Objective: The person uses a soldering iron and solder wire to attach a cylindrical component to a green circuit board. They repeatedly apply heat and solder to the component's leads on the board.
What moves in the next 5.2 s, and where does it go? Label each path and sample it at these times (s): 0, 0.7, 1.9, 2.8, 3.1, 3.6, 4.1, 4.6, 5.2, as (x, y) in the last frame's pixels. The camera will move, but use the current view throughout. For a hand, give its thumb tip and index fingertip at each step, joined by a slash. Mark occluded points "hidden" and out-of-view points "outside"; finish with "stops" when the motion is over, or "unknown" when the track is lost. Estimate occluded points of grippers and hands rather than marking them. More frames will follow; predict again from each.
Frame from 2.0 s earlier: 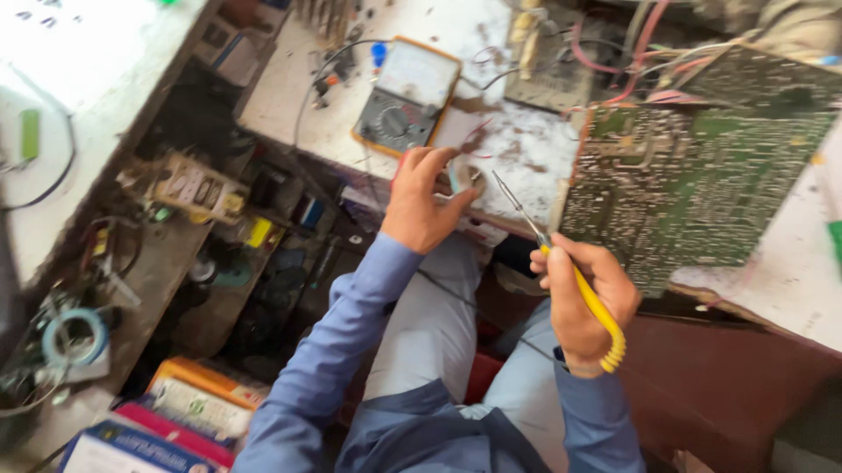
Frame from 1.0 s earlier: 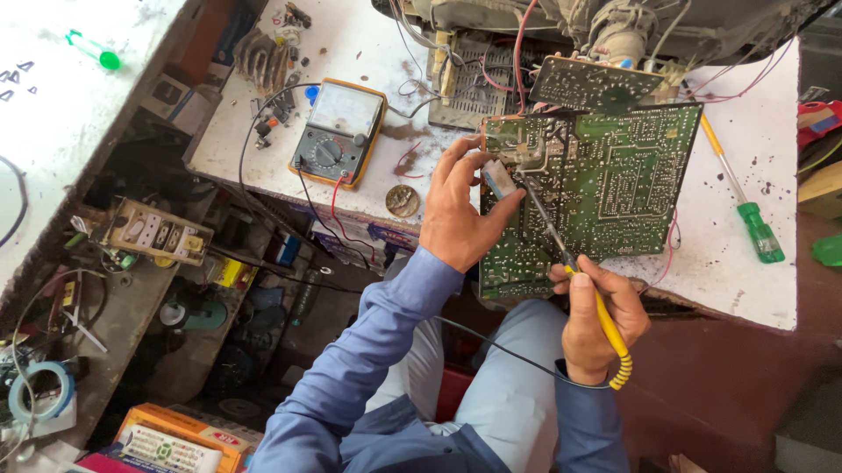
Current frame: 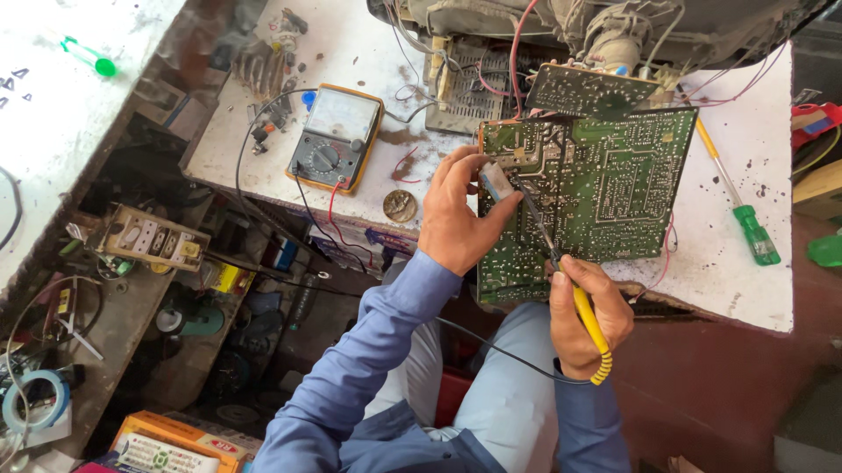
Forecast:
yellow-handled soldering iron: (563, 269) (567, 271) (566, 267) (601, 314) (646, 306) (613, 285) (580, 271) (570, 266) (574, 265)
small white and blue solder wire spool: (496, 183) (497, 181) (495, 179) (292, 339) (418, 216) (505, 187) stops
left hand: (515, 196)/(485, 156) (515, 196)/(485, 157) (515, 194)/(484, 156) (309, 335)/(277, 324) (437, 235)/(407, 193) (525, 202)/(495, 159) stops
right hand: (562, 272)/(570, 258) (564, 272)/(572, 255) (561, 269)/(571, 254) (626, 335)/(619, 316) (662, 322)/(656, 307) (626, 302)/(626, 284) (585, 280)/(587, 263) (572, 272)/(577, 257) (572, 268)/(578, 253)

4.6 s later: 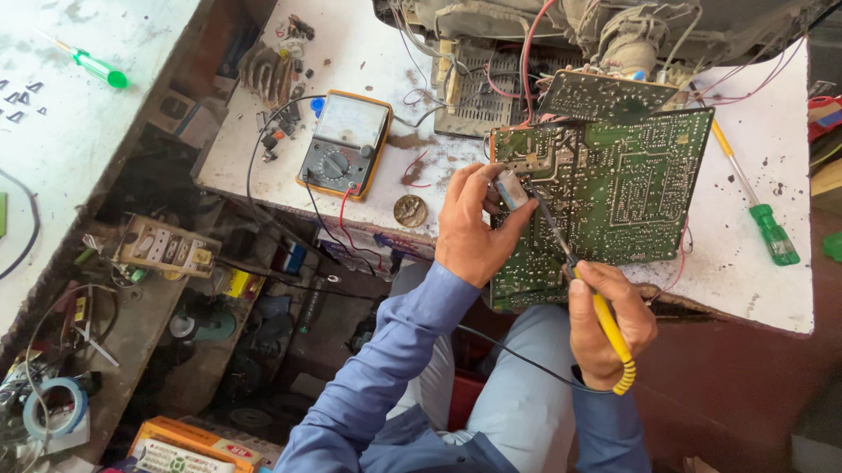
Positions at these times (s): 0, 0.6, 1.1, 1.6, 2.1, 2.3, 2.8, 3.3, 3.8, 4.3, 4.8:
yellow-handled soldering iron: (580, 273) (584, 273) (584, 272) (583, 271) (584, 271) (584, 271) (582, 270) (637, 325) (630, 324) (625, 292) (590, 278)
small white and blue solder wire spool: (510, 189) (509, 192) (510, 190) (509, 190) (510, 190) (510, 190) (509, 189) (447, 232) (363, 284) (508, 191) (513, 190)
left hand: (530, 203)/(501, 163) (530, 207)/(500, 164) (532, 207)/(500, 163) (531, 206)/(500, 162) (530, 206)/(501, 163) (530, 206)/(501, 163) (530, 205)/(500, 164) (449, 259)/(430, 216) (376, 292)/(347, 269) (528, 208)/(500, 165) (532, 207)/(505, 164)
right hand: (582, 279)/(587, 264) (582, 276)/(588, 260) (581, 273)/(587, 259) (582, 273)/(587, 258) (581, 274)/(587, 258) (581, 275)/(587, 259) (580, 275)/(587, 259) (650, 340)/(653, 324) (646, 335)/(641, 318) (633, 300)/(637, 282) (593, 285)/(596, 268)

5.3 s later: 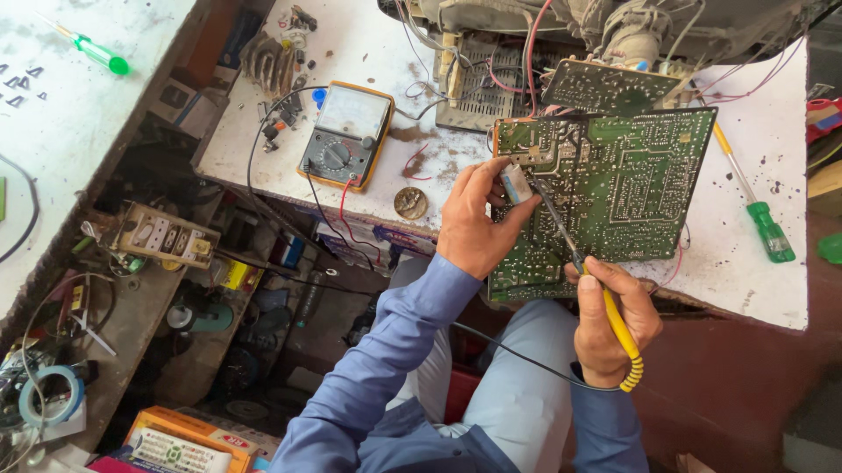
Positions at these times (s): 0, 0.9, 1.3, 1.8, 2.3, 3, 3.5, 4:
left hand: (534, 200)/(506, 157) (528, 201)/(506, 153) (516, 203)/(512, 152) stops

